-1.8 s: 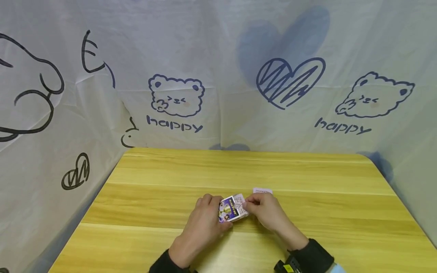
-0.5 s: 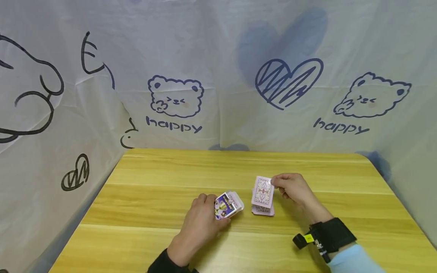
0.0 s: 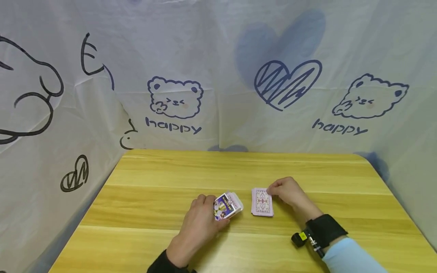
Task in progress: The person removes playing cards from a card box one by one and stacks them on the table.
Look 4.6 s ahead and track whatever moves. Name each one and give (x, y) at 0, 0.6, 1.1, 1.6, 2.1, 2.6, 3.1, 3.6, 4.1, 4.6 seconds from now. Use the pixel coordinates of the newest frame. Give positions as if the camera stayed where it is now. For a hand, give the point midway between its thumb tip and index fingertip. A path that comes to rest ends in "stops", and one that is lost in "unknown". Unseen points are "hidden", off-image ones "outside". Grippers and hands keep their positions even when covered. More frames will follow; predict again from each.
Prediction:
pink-backed playing card: hidden hidden hidden hidden (244, 207) (244, 204) (240, 197) (241, 194) (264, 193) (263, 200)
left hand: (220, 206) (220, 206) (222, 208) (225, 210) (228, 211) (226, 210) (222, 208) stops
right hand: (264, 188) (265, 189) (255, 189) (239, 205) (240, 209) (242, 204) (245, 198) (249, 191) (267, 180) (265, 187)

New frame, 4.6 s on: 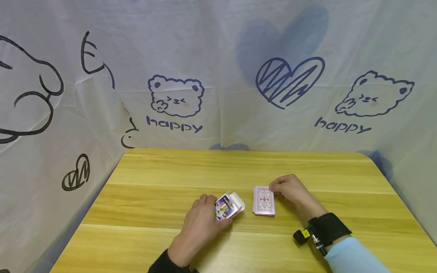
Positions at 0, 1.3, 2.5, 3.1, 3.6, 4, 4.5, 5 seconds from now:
pink-backed playing card: hidden hidden (244, 205) (241, 197) (243, 192) (265, 187) (268, 199) (265, 199)
right hand: (266, 186) (251, 191) (243, 204) (245, 195) (251, 186) (268, 176) (266, 184) (265, 188)

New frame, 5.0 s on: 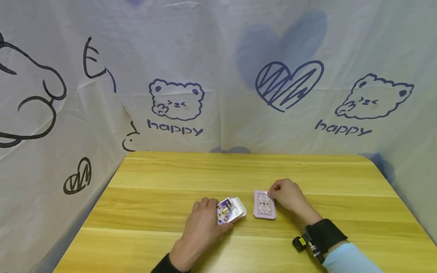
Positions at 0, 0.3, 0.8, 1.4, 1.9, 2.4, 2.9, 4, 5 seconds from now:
pink-backed playing card: hidden hidden hidden hidden (240, 212) (240, 211) (238, 203) (258, 192) (261, 204)
right hand: (265, 191) (267, 190) (262, 188) (241, 208) (242, 213) (241, 212) (247, 200) (268, 179) (264, 191)

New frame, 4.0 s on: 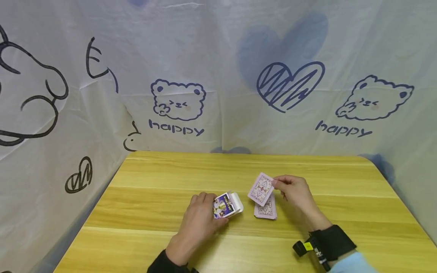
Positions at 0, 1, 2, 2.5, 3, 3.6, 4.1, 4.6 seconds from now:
purple playing card box: (224, 206) (226, 208) (229, 211) (231, 213) (228, 210) stops
pink-backed playing card: (262, 189) (264, 200) stops
pink-backed playing card: hidden hidden hidden (241, 208) (241, 201) (241, 196) (245, 191) (265, 197)
left hand: (220, 205) (221, 208) (225, 211) (227, 211) (223, 209) stops
right hand: (269, 179) (265, 192) (244, 200) (241, 212) (247, 202) (248, 199) (255, 187) (267, 187)

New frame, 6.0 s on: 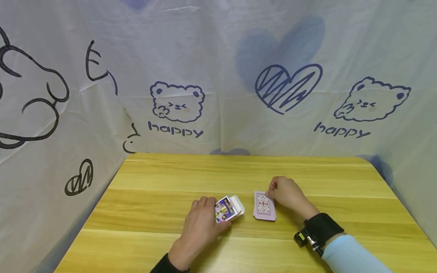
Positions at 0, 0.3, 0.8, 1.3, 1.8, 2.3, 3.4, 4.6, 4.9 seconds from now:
pink-backed playing card: hidden hidden hidden (243, 211) (242, 209) (240, 202) (264, 200) stops
right hand: (265, 190) (262, 185) (241, 206) (241, 214) (242, 208) (247, 198) (267, 185) (264, 190) (264, 190)

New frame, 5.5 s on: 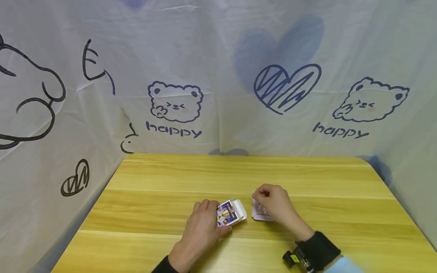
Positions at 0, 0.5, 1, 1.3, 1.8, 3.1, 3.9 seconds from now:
pink-backed playing card: hidden (239, 212) (239, 205) (237, 202) (239, 199) (263, 204) (263, 205)
right hand: (251, 192) (238, 212) (241, 203) (242, 203) (247, 194) (264, 190) (263, 190)

